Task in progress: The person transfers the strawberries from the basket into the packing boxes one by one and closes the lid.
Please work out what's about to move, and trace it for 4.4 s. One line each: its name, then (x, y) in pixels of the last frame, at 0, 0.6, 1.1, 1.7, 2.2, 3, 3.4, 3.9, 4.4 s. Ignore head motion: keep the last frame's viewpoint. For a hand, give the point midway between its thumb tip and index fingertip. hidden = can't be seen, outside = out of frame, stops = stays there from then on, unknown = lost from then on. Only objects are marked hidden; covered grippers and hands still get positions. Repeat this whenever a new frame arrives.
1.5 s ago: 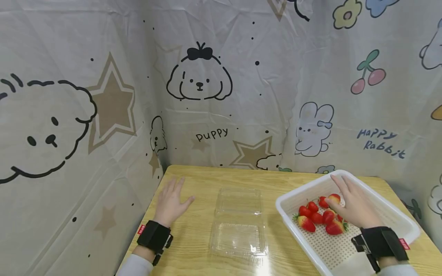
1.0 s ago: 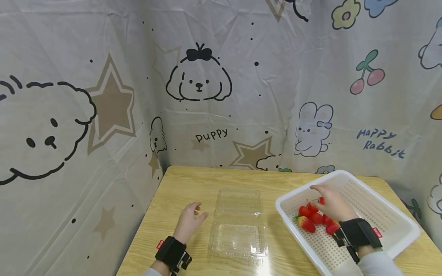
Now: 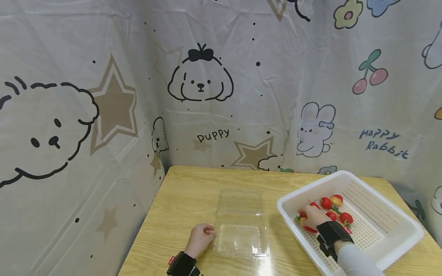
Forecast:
red and yellow strawberry: (305, 224) (306, 226) (307, 226) (311, 223) (311, 195) (262, 192) (244, 203) (236, 219) (235, 222)
right hand: (293, 215) (295, 221) (296, 222) (296, 217) (298, 193) (250, 191) (233, 202) (226, 217) (227, 221)

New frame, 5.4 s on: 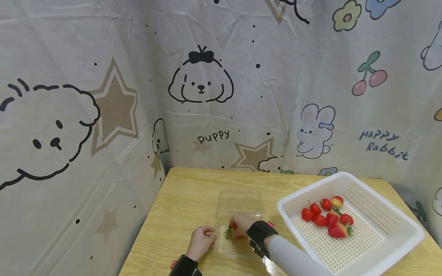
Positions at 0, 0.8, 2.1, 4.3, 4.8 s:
red and yellow strawberry: (233, 232) (236, 236) (243, 234) stops
red cherry with stem: (307, 215) (307, 215) (307, 215) (305, 216) (311, 203)
right hand: (228, 230) (229, 230) (295, 179) (297, 213) (302, 201)

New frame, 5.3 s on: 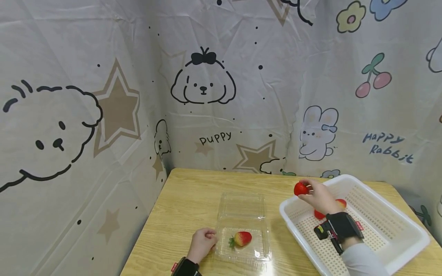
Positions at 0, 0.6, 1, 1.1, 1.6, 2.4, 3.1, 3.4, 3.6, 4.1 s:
red cherry with stem: (300, 190) (258, 199) (239, 218) (236, 223) (231, 238) (231, 244) (232, 247) stops
right hand: (291, 188) (251, 198) (232, 216) (230, 221) (225, 236) (227, 242) (226, 243) (226, 241) (228, 234) (258, 193)

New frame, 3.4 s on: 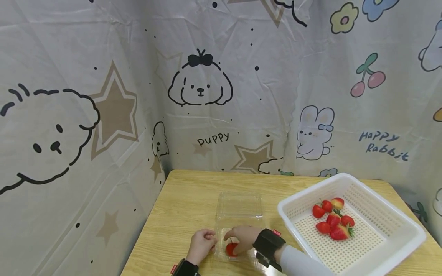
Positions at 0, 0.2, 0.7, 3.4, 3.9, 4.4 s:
red strawberry with green leaves: (334, 220) (334, 220) (334, 220) hidden (327, 204) (312, 184)
right hand: (225, 242) (227, 235) (256, 192) unknown

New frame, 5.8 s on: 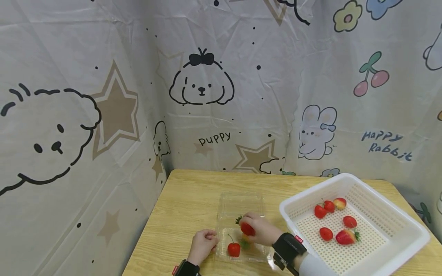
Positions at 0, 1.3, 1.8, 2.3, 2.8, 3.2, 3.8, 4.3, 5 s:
red strawberry with green leaves: (247, 228) (243, 244) (244, 248) stops
right hand: (237, 227) (237, 244) (237, 240) (257, 199) (290, 188) (306, 204) (311, 229) (312, 235) (311, 228)

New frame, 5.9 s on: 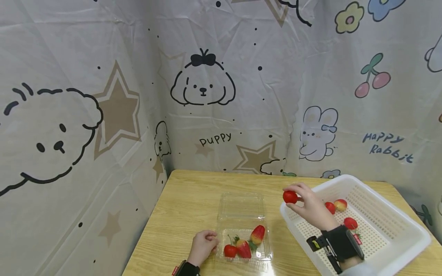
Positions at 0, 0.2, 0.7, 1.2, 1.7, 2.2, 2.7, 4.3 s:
small oval red fruit: (290, 197) (278, 201) (259, 219) (258, 236) (254, 240) (250, 243) (253, 248) (254, 250)
right hand: (278, 195) (267, 199) (249, 217) (249, 236) (247, 240) (244, 242) (248, 247) (289, 185)

